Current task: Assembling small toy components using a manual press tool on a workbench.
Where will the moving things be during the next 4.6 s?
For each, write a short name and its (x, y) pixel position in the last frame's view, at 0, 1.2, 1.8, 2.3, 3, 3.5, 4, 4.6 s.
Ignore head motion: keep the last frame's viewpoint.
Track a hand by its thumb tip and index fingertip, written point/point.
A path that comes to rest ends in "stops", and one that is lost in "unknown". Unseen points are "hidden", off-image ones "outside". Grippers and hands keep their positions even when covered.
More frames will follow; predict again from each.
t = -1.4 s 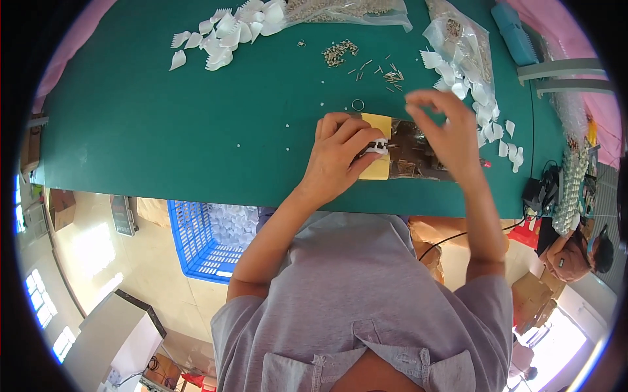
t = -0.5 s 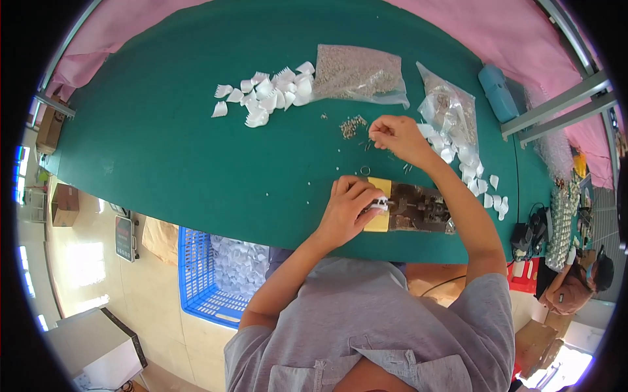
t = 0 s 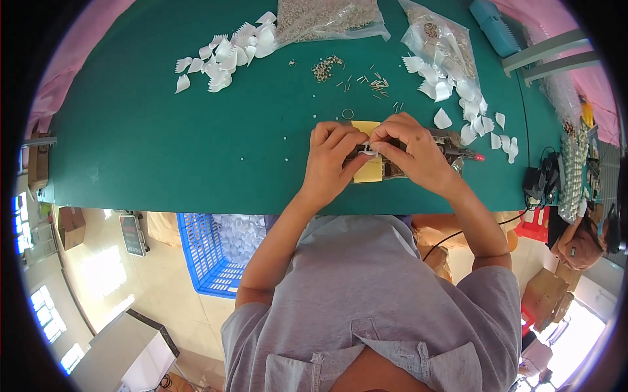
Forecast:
red-tipped press lever: (478, 157) (482, 157) (479, 158) (476, 154) (501, 154) (475, 150) (486, 158) (480, 158)
white plastic claw clip: (369, 149) (367, 150) (367, 151) (366, 151) (366, 149) (362, 148) (309, 189) hidden
left hand: (365, 158)/(364, 142) (365, 157)/(364, 144) (367, 158)/(363, 144) (367, 158)/(367, 144) (366, 152)/(365, 143) (364, 154)/(361, 145) (309, 192)/(304, 170) (231, 80)/(223, 73)
right hand: (378, 147)/(377, 143) (483, 151)/(483, 146) (371, 144)/(378, 141) (479, 143)/(473, 138) (513, 136)/(502, 138) (493, 122)/(479, 143) (511, 140)/(505, 164) (499, 148)/(495, 158)

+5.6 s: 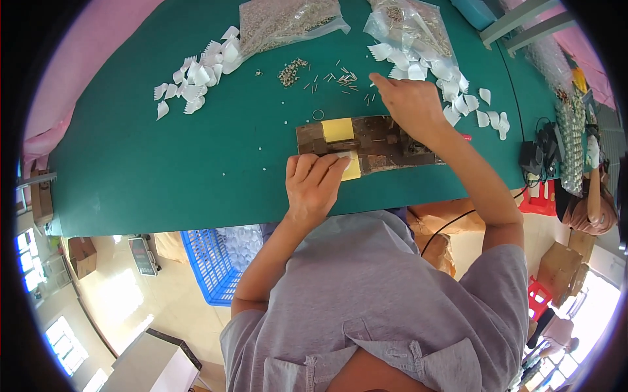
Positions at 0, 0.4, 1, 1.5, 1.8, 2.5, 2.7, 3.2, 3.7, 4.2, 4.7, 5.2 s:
white plastic clip half: (383, 104) (368, 104) (378, 126) (377, 130) (376, 128) (333, 138) (331, 141) (337, 142) stops
left hand: (338, 168)/(346, 160) (337, 163)/(343, 155) (337, 157)/(330, 132) (339, 156)/(332, 133) (338, 157)/(332, 134) (338, 157)/(328, 130) (338, 157)/(328, 128) (339, 157)/(334, 129) (341, 156)/(336, 138) stops
right hand: (381, 96)/(376, 83) (372, 106)/(366, 94) (376, 120)/(376, 111) (381, 123)/(382, 112) (379, 124)/(379, 113) (355, 141)/(344, 132) (354, 142)/(342, 136) (354, 154)/(352, 145) (382, 100)/(384, 95) (364, 127)/(360, 114) (363, 128)/(358, 117) (366, 132)/(364, 128)

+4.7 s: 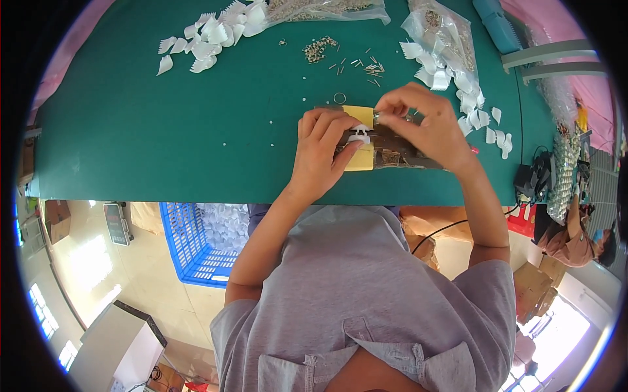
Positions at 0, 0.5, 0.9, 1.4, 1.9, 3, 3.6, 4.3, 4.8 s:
right hand: (385, 120)/(383, 108) (382, 125)/(380, 120) (398, 106)/(401, 102) (384, 119)/(377, 111) (376, 133)/(380, 130) (340, 62)/(341, 56) (347, 54)/(350, 53) (371, 132)/(372, 128) (372, 129)/(375, 125)

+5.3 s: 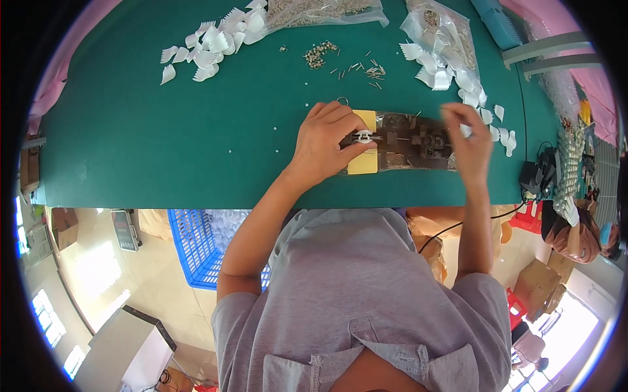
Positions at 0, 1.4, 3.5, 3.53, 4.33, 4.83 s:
red-tipped press lever: hidden (494, 147) (476, 150) stops
left hand: (369, 146)/(358, 133) (358, 143)/(352, 134) (190, 257)/(184, 254) (191, 255)/(185, 252) (223, 94)/(216, 78) (258, 37)/(263, 18)
right hand: (446, 113)/(447, 108) (535, 126)/(523, 132) (367, 198)/(360, 185) (366, 199)/(359, 187) (414, 113)/(408, 106) (400, 113)/(398, 105)

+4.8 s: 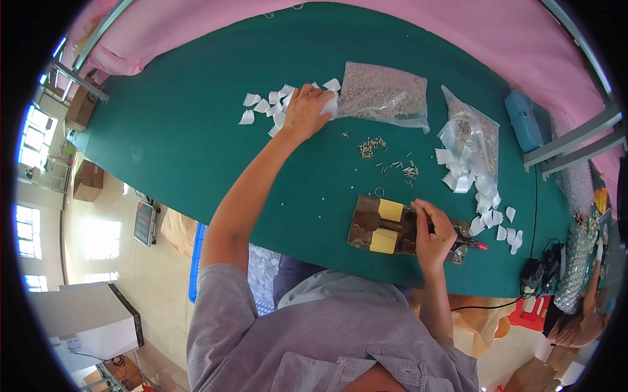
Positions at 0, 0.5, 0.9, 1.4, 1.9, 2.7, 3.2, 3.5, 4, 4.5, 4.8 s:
white plastic clip half: (329, 108) (322, 116) (366, 235) (379, 247) (380, 245) (380, 244) (380, 231) (380, 230) stops
left hand: (325, 115)/(333, 99) (329, 122)/(323, 115) (358, 237)/(359, 231) (371, 249)/(373, 243) (374, 247)/(373, 241) (374, 246)/(374, 239) (373, 232)/(372, 210) (377, 234)/(380, 211) (378, 233)/(382, 212) (378, 230)/(384, 222) (378, 232)/(384, 222)
right hand: (421, 208)/(421, 201) (425, 213)/(425, 205) (405, 215)/(406, 201) (395, 228)/(392, 218) (404, 223)/(395, 210) (398, 241)/(398, 229) (390, 236)/(391, 226) (394, 239)/(393, 227) (394, 240)/(394, 227) (461, 188)/(469, 176) (462, 185)/(467, 178)

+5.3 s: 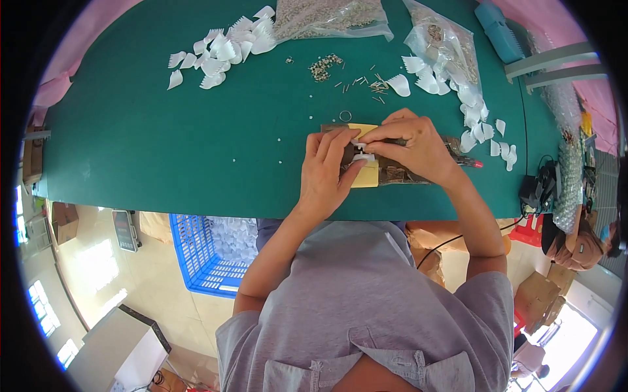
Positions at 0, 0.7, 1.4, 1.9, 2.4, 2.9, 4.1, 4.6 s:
left hand: (358, 160)/(354, 128) (359, 164)/(358, 128) (358, 163)/(356, 134) (360, 162)/(357, 138) (361, 162)/(357, 139) (360, 163)/(359, 143) stops
right hand: (371, 150)/(369, 143) (374, 148)/(376, 145) (374, 145)/(369, 141) (376, 143)/(374, 139) (387, 104)/(391, 101) (405, 122)/(406, 114) (338, 77)/(337, 72) (341, 77)/(340, 72)

